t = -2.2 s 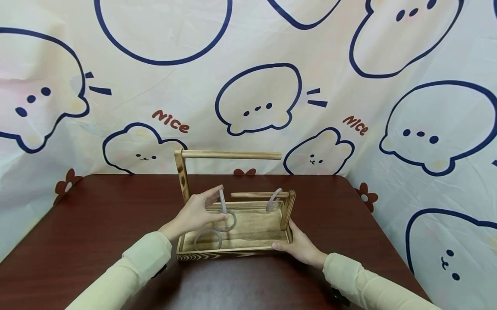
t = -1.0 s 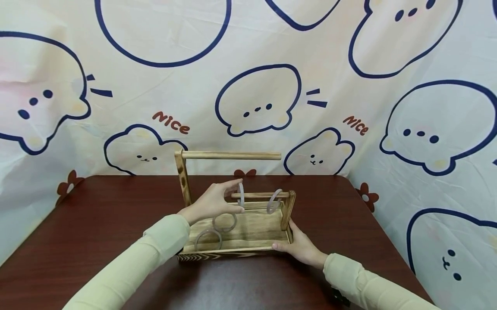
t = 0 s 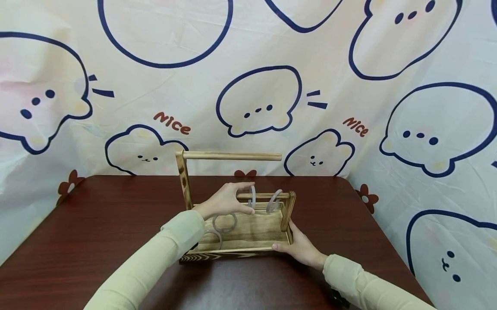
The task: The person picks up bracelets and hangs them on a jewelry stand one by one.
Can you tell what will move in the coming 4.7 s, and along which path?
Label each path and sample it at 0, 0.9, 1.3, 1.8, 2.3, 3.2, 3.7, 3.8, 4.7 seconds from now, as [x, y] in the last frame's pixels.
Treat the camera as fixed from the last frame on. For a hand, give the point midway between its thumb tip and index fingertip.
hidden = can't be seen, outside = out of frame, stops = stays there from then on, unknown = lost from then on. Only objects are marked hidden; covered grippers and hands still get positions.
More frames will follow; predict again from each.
left hand: [251, 197] [250, 198] [252, 196] [246, 188] [226, 196] [216, 238] [196, 227] [193, 225] [185, 232]
right hand: [276, 229] [276, 228] [276, 228] [276, 228] [276, 228] [278, 231] [282, 235] [282, 234] [255, 232]

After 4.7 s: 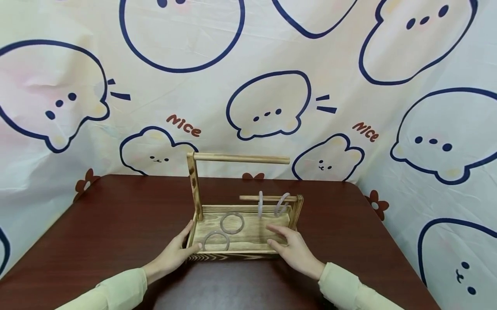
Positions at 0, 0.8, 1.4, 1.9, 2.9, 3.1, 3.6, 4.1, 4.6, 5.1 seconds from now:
translucent pale bangle: [232, 223] [232, 223] [232, 224] [233, 225] [234, 227] [234, 227] [233, 228] [223, 227] [216, 228] [214, 231]
right hand: [262, 233] [228, 228] [222, 224] [224, 224] [225, 226] [226, 227] [225, 225] [216, 221] [206, 224] [203, 229]

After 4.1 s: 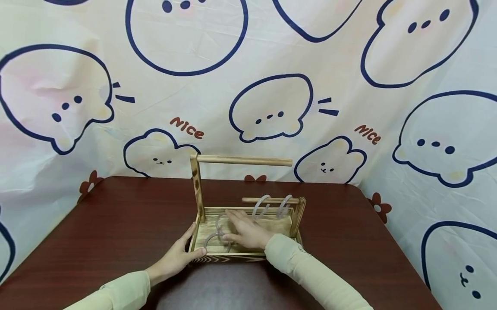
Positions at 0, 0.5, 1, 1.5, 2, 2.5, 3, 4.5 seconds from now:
translucent pale bangle: [226, 228] [218, 230] [217, 233] [221, 230] [233, 218] [251, 206] [276, 187] [297, 164]
right hand: [219, 223] [209, 226] [205, 231] [211, 228] [223, 217] [242, 205] [268, 186] [289, 164]

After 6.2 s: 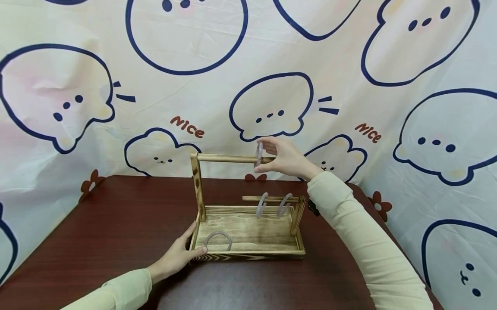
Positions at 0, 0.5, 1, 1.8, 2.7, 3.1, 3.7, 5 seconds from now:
translucent pale bangle: [259, 155] [249, 155] [239, 158] [229, 159] [227, 165] stops
right hand: [250, 155] [239, 156] [230, 157] [220, 159] [218, 165] [218, 163] [217, 154] [234, 179]

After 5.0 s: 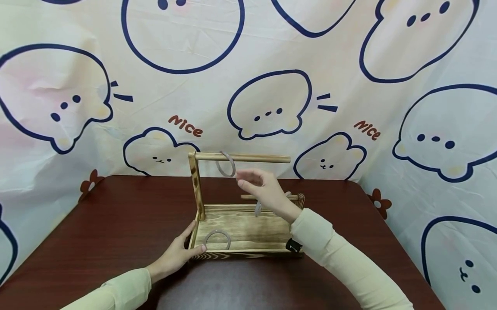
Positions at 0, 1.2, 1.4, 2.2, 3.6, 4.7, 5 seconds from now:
translucent pale bangle: [217, 241] [217, 241] [217, 241] [222, 236] [222, 232] [220, 230] [216, 225]
right hand: [232, 178] [213, 237] [212, 239] [217, 234] [214, 233] [211, 228] [208, 224]

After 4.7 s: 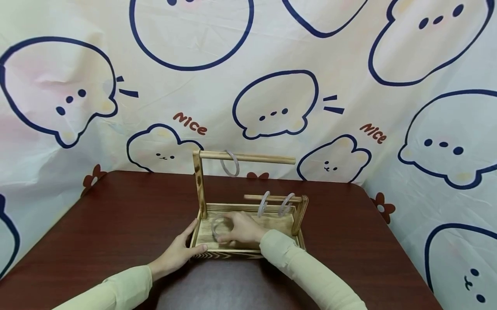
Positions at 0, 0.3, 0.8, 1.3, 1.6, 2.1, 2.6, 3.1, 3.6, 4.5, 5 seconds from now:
translucent pale bangle: [223, 230] [219, 225] [217, 225] [219, 219] [221, 217] [228, 213] [243, 201] [265, 192] [287, 185] [303, 172] [299, 163]
right hand: [213, 227] [210, 223] [206, 223] [210, 217] [213, 216] [219, 211] [234, 200] [257, 191] [279, 184] [296, 171] [291, 162]

